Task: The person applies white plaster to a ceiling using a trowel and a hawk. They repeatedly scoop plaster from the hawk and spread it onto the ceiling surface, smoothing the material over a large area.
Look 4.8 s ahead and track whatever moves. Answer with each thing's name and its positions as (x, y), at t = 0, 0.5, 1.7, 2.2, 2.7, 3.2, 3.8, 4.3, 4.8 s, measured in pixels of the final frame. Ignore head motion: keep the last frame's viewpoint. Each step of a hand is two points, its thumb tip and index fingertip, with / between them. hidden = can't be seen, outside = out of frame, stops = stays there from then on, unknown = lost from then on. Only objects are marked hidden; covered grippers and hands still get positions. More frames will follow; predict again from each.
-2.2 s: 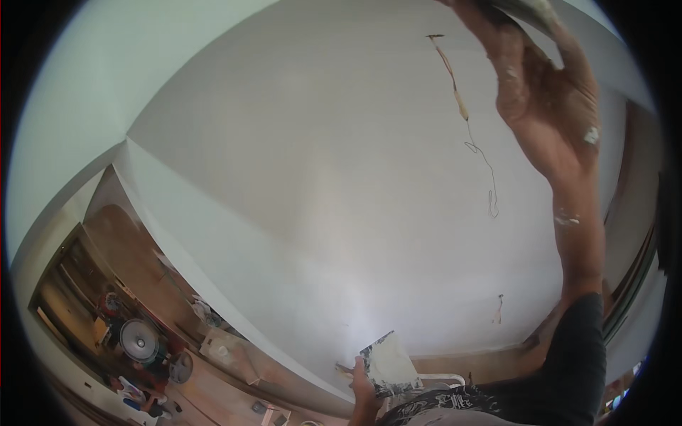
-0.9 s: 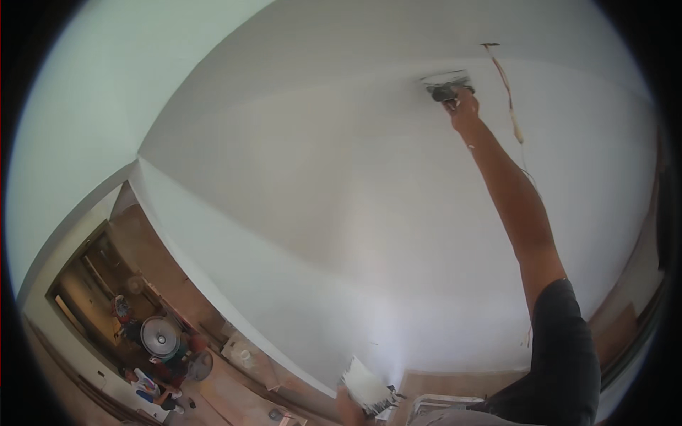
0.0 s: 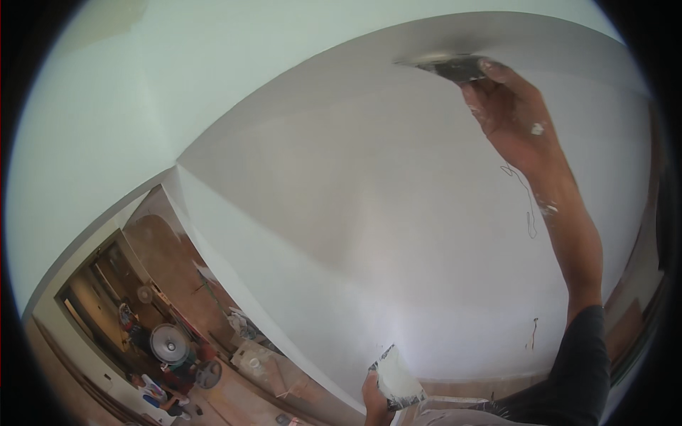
plaster-covered metal plate (hawk): (396, 379) (418, 383) (454, 343) (447, 348) (486, 341) (458, 346) (479, 345) (464, 354) (465, 354)
dark metal scraper trowel: (448, 67) (629, 84) (476, 384) (468, 391) (495, 387) (478, 390) (496, 387) (495, 396) (493, 398)
left hand: (374, 373)/(387, 362) (395, 372)/(410, 364) outside outside outside (307, 357)/(272, 355) (286, 309)/(239, 304) (305, 345)/(272, 339) (268, 255)/(205, 250)

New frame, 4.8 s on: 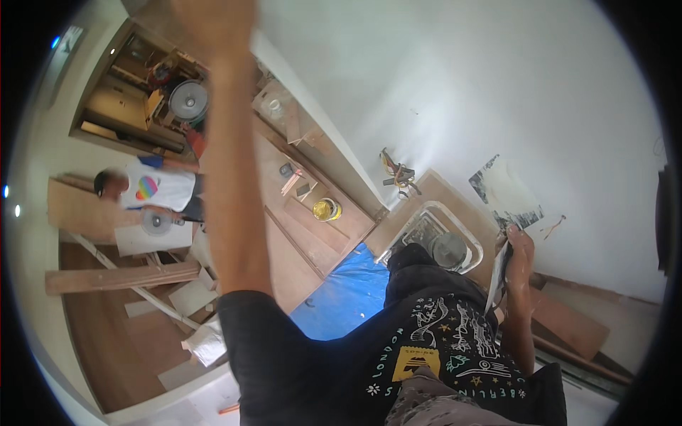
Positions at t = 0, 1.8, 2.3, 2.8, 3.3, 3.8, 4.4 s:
plaster-covered metal plate (hawk): (505, 194) (491, 151) (506, 167) (505, 170) (497, 163) (513, 177) (485, 159)
dark metal scraper trowel: (498, 275) (497, 219) (504, 238) (501, 242) (499, 238) (502, 242) (487, 214)
right hand: (512, 228)/(502, 244) (503, 178)/(493, 192) (515, 194)/(504, 207) (515, 199)/(503, 213) (509, 195)/(497, 210) (519, 207)/(506, 212) (494, 180)/(482, 189)

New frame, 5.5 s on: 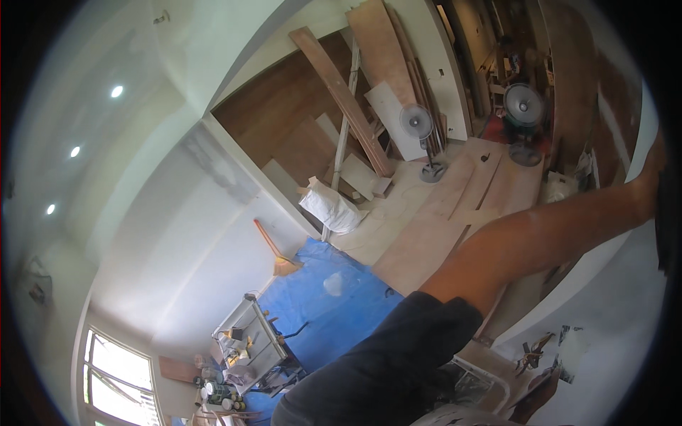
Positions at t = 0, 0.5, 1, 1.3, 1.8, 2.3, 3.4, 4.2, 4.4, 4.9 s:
plaster-covered metal plate (hawk): (569, 354) (575, 355) (572, 353) (572, 359) (571, 369) (571, 373) outside outside (586, 401) (577, 399)
dark metal scraper trowel: (536, 383) (542, 386) (536, 389) (532, 395) (528, 402) (527, 406) outside outside outside outside
right hand: (560, 369)/(550, 376) (566, 371)/(555, 376) (559, 372)/(549, 377) (559, 379)/(548, 382) (558, 387)/(545, 389) (557, 393)/(544, 394) outside outside outside outside

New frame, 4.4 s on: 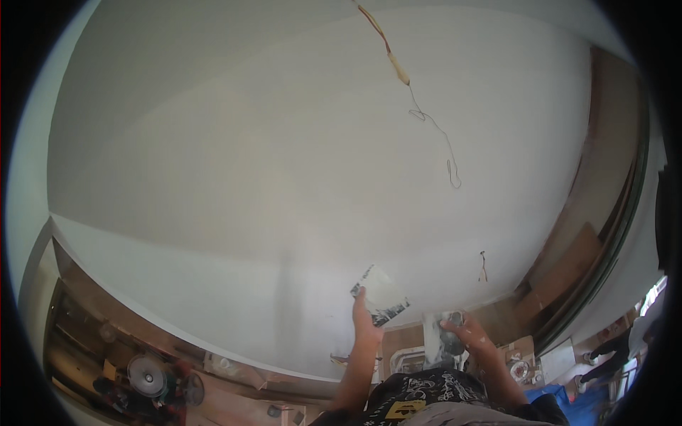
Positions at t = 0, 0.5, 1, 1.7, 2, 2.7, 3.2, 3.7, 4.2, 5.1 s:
plaster-covered metal plate (hawk): (380, 296) (383, 310) (415, 340) (427, 290) (418, 314) (411, 320) (427, 330) (407, 343) (402, 383) (415, 392)
dark metal scraper trowel: (443, 335) (444, 337) (445, 332) (470, 330) (475, 330) (440, 319) (447, 341) (452, 390) (454, 387) (458, 380)
left hand: (362, 289)/(373, 283) (362, 296)/(382, 296) (412, 321)/(435, 326) (397, 288)/(413, 278) (400, 283)/(417, 290) (423, 283)/(409, 307) (411, 306)/(425, 313) (395, 322)/(402, 328) (391, 368)/(397, 372) (409, 378)/(416, 384)
right hand: (447, 319)/(448, 317) (452, 325)/(454, 319) (440, 334)/(459, 320) (476, 338)/(497, 319) (468, 345)/(477, 328) (440, 341)/(429, 326) (447, 350)/(448, 326) (459, 377)/(459, 380) (441, 384)/(442, 384) (440, 374)/(440, 372)

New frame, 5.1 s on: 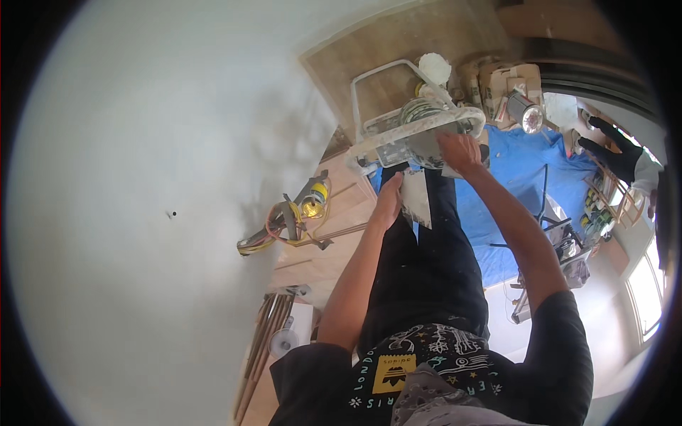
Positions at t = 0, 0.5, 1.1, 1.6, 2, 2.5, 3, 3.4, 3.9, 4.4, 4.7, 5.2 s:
plaster-covered metal plate (hawk): (416, 197) (419, 186) (411, 171) (426, 161) (432, 165) (432, 186) (392, 267) (297, 364) hidden outside hidden hidden
dark metal scraper trowel: (476, 160) (462, 177) (507, 219) (508, 240) (497, 246) (493, 220) (528, 203) outside hidden (629, 290) hidden hidden
long-handled putty knife: hidden hidden (459, 160) (471, 170) (473, 178) hidden hidden hidden hidden hidden hidden hidden
left hand: (397, 173)/(411, 174) (405, 160)/(412, 156) (397, 164)/(402, 162) (412, 153)/(416, 149) (421, 153)/(423, 144) (416, 161)/(427, 154) (318, 234)/(365, 205) (158, 350)/(177, 286) unknown
right hand: (443, 145)/(440, 138) (448, 150)/(449, 148) (488, 172)/(488, 166) (498, 186)/(500, 182) (488, 190)/(491, 182) (496, 178)/(481, 185) (555, 182)/(532, 164) unknown

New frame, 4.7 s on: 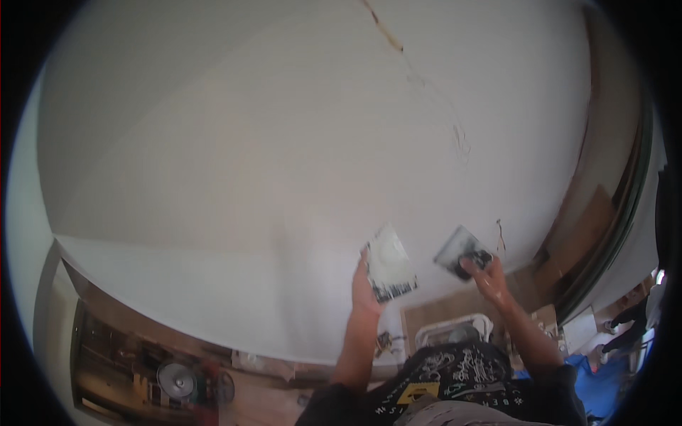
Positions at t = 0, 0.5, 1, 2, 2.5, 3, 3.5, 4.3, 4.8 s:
plaster-covered metal plate (hawk): (390, 264) (385, 271) (392, 268) (387, 320) (372, 330) (371, 327) (368, 329) (373, 325) (371, 321)
dark metal scraper trowel: (461, 253) (435, 247) (436, 251) (400, 28) (338, 10) outside (342, 0) outside outside
left hand: (364, 251)/(382, 242) (359, 247)/(378, 245) (373, 239)/(392, 239) (361, 317)/(375, 311) (346, 329)/(360, 322) (343, 326)/(356, 318) (341, 328)/(356, 318) (348, 324)/(361, 316) (345, 320)/(359, 313)
right hand: (467, 265)/(464, 254) (448, 257)/(428, 256) (455, 261)/(434, 260) (413, 50)/(407, 35) (345, 15)/(344, 13) outside outside outside outside

